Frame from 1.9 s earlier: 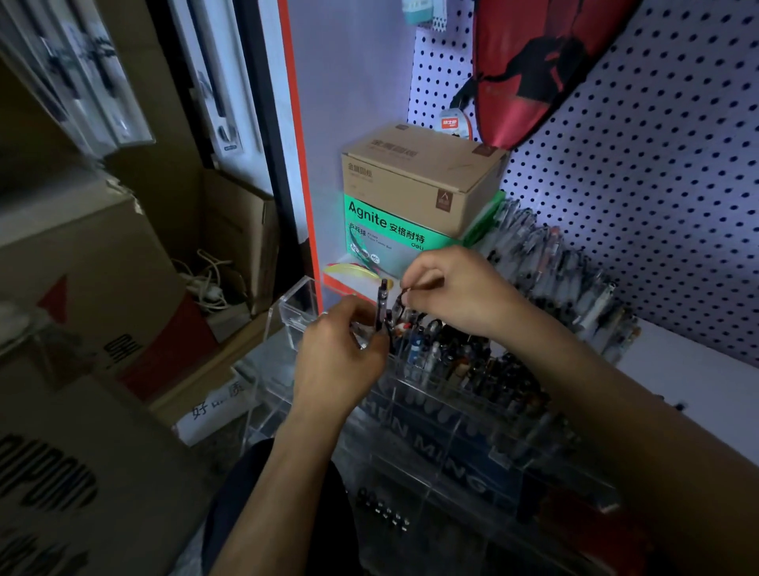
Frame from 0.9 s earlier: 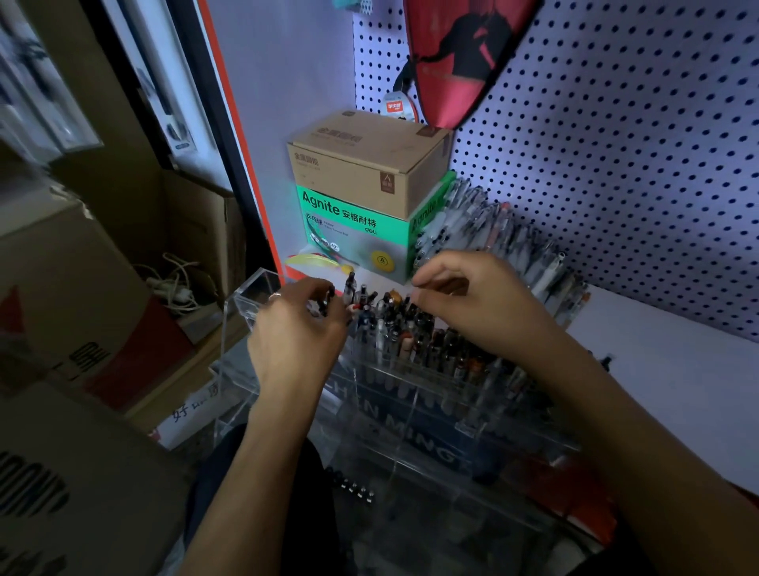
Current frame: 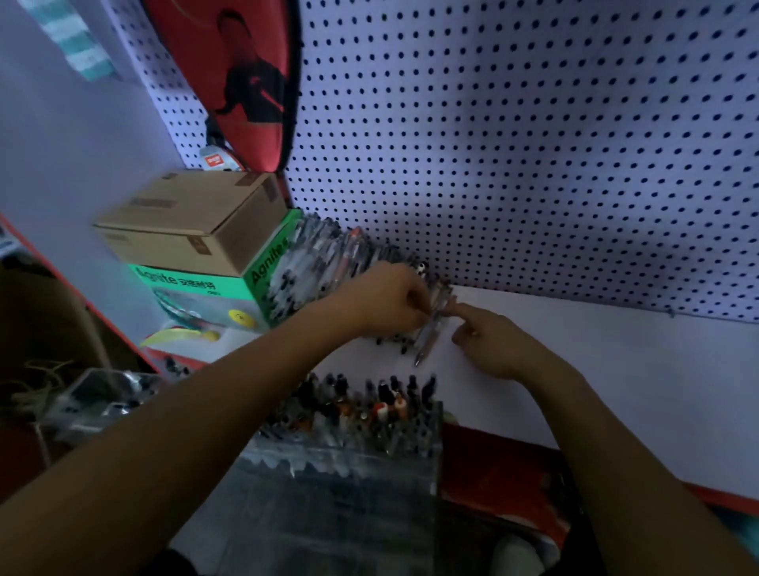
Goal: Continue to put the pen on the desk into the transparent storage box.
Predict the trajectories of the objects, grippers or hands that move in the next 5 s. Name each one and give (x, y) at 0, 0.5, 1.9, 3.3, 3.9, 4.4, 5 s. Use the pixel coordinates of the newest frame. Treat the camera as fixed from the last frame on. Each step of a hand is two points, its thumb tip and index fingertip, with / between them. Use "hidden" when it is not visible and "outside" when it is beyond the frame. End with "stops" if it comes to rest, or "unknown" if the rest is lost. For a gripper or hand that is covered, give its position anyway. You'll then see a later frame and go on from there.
pink pen with orange top: (432, 333) (459, 352) (160, 343) (113, 390) (115, 390) hidden hidden
clear pen with gray grip: hidden hidden (90, 367) (139, 378) hidden hidden hidden
left hand: (425, 310)/(428, 310) (442, 340)/(432, 332) (102, 361)/(77, 378) (154, 388)/(140, 396) (143, 383)/(145, 383) (162, 367)/(169, 353) (420, 303)/(423, 304)
right hand: (460, 328)/(437, 306) (468, 342)/(459, 334) (202, 313)/(196, 322) (163, 354)/(154, 354) (162, 355)/(158, 353) (249, 347)/(239, 343) (477, 328)/(473, 324)

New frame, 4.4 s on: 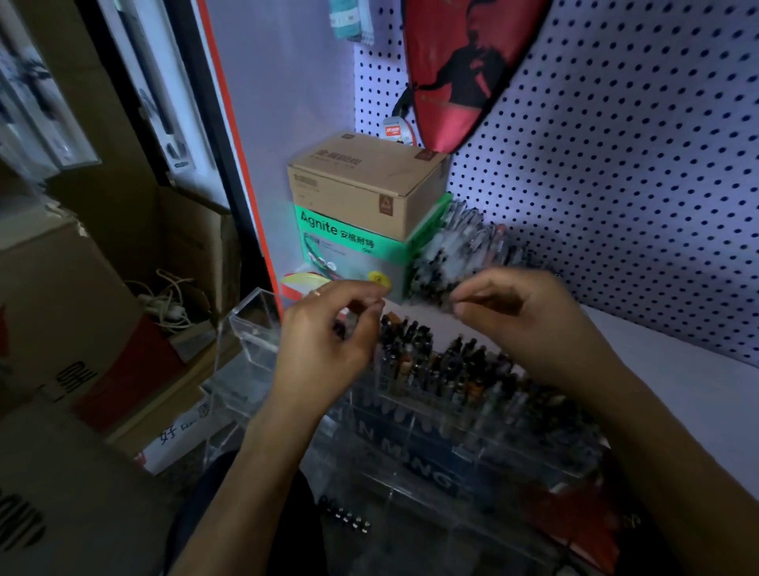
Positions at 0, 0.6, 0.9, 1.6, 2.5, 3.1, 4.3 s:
peach pen: hidden hidden hidden hidden (616, 343) (600, 332) (274, 286)
clear pen with black clicker: hidden hidden hidden hidden (616, 357) (623, 370) (371, 265)
left hand: (373, 302)/(379, 292) (586, 311)/(583, 313) (564, 314)/(569, 316) (578, 333)/(580, 325) (615, 354)/(606, 355) (604, 345)/(602, 343) (271, 283)/(284, 279)
right hand: (453, 306)/(446, 300) (623, 350)/(618, 345) (633, 354)/(629, 345) (634, 354)/(628, 348) (648, 348)/(643, 358) (645, 351)/(640, 356) (403, 226)/(399, 228)

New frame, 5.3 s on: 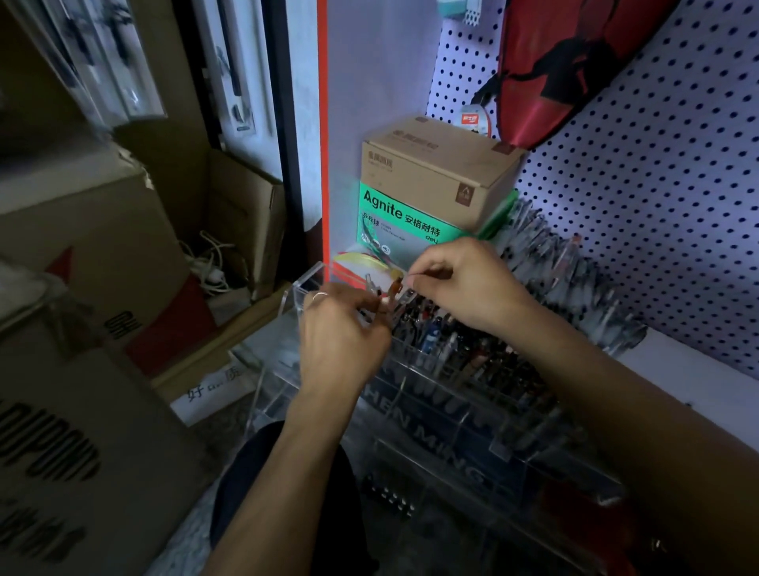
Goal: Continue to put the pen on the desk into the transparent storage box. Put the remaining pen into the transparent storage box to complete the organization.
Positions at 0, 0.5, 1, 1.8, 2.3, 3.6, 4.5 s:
peach pen: (387, 304) (384, 299) (397, 299) (391, 329) (397, 321) hidden hidden
left hand: (383, 312)/(384, 303) (378, 308)/(368, 267) (388, 297)/(407, 277) (393, 291)/(390, 289) (381, 316)/(401, 295) (520, 288)/(538, 283) (639, 343)/(642, 339)
right hand: (407, 278)/(405, 278) (405, 274)/(418, 284) (421, 335)/(421, 285) (399, 318)/(418, 291) (398, 329)/(413, 307) (611, 309)/(606, 299) (686, 385)/(685, 375)

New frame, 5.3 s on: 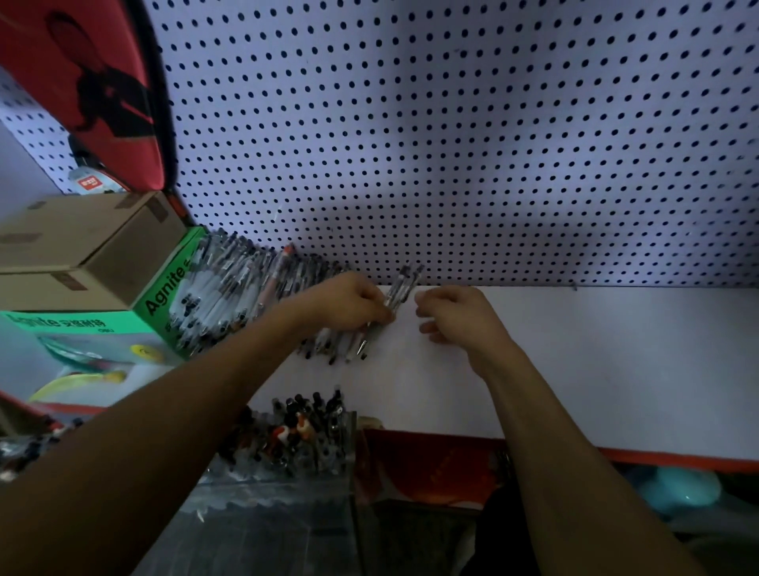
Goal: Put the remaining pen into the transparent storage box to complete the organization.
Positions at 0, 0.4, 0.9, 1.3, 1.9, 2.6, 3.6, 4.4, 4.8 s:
gray gel pen: (385, 309) (347, 296) (239, 315) outside outside outside hidden hidden hidden
clear gel pen with black clip: (393, 310) (394, 317) (340, 310) (87, 362) outside (6, 461) hidden hidden hidden
left hand: (392, 312)/(373, 321) (359, 305)/(338, 322) (235, 311)/(252, 298) outside outside outside (278, 356)/(283, 349) (394, 348)/(376, 331) (390, 340)/(375, 330)
right hand: (417, 294)/(416, 303) (413, 285)/(410, 295) (363, 272)/(347, 281) (115, 307)/(114, 319) outside outside (323, 297)/(316, 299) (431, 310)/(427, 308) (437, 313)/(434, 317)

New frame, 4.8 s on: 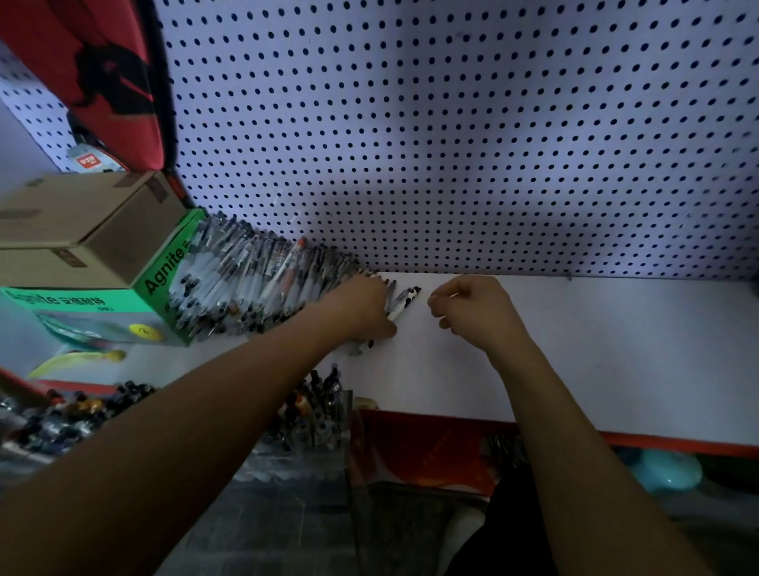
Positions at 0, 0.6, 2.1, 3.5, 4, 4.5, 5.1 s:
white pen with black spots: (397, 310) (374, 287) (15, 300) outside outside hidden hidden
translucent gray pen: (387, 299) (386, 291) (145, 281) (2, 433) (11, 431) hidden hidden
left hand: (387, 325)/(372, 314) (371, 286)/(365, 297) (41, 325)/(17, 300) outside outside outside (189, 319)/(192, 308)
right hand: (434, 299)/(430, 302) (430, 297)/(427, 309) (126, 296)/(136, 311) (9, 408)/(12, 408) (24, 394)/(30, 386) (55, 393)/(60, 382) (248, 291)/(243, 288)

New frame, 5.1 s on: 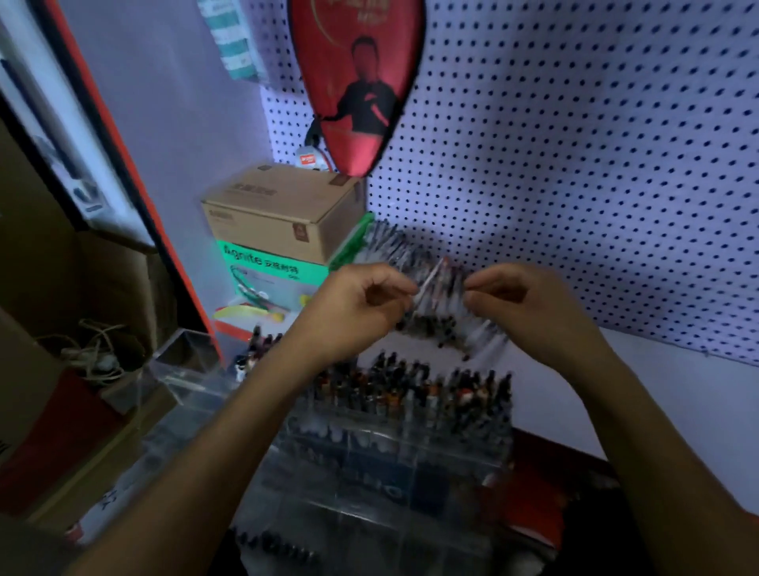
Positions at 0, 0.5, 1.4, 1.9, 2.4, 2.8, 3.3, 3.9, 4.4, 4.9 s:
clear pen with pale grip: hidden hidden (528, 346) (533, 324) (536, 321) (510, 263) (256, 304) (187, 319) (195, 336) (217, 345)
gray-grip pen with dark top: hidden hidden (538, 354) (535, 330) (542, 326) (543, 297) (339, 299) (217, 301) (230, 338) (228, 342)
left hand: (406, 302)/(420, 294) (510, 325)/(512, 325) (524, 359)/(517, 335) (522, 333)/(515, 334) (542, 325)/(551, 330) (517, 271)/(525, 264) (258, 303)/(260, 281) (205, 336)/(192, 322) (201, 335)/(206, 341) (221, 346)/(220, 346)
right hand: (462, 291)/(458, 288) (543, 334)/(546, 331) (582, 329)/(579, 321) (595, 327)/(589, 321) (576, 306)/(572, 303) (580, 279)/(572, 282) (357, 250)/(353, 251) (200, 270)/(201, 270) (229, 309)/(230, 316) (220, 329)/(220, 325)

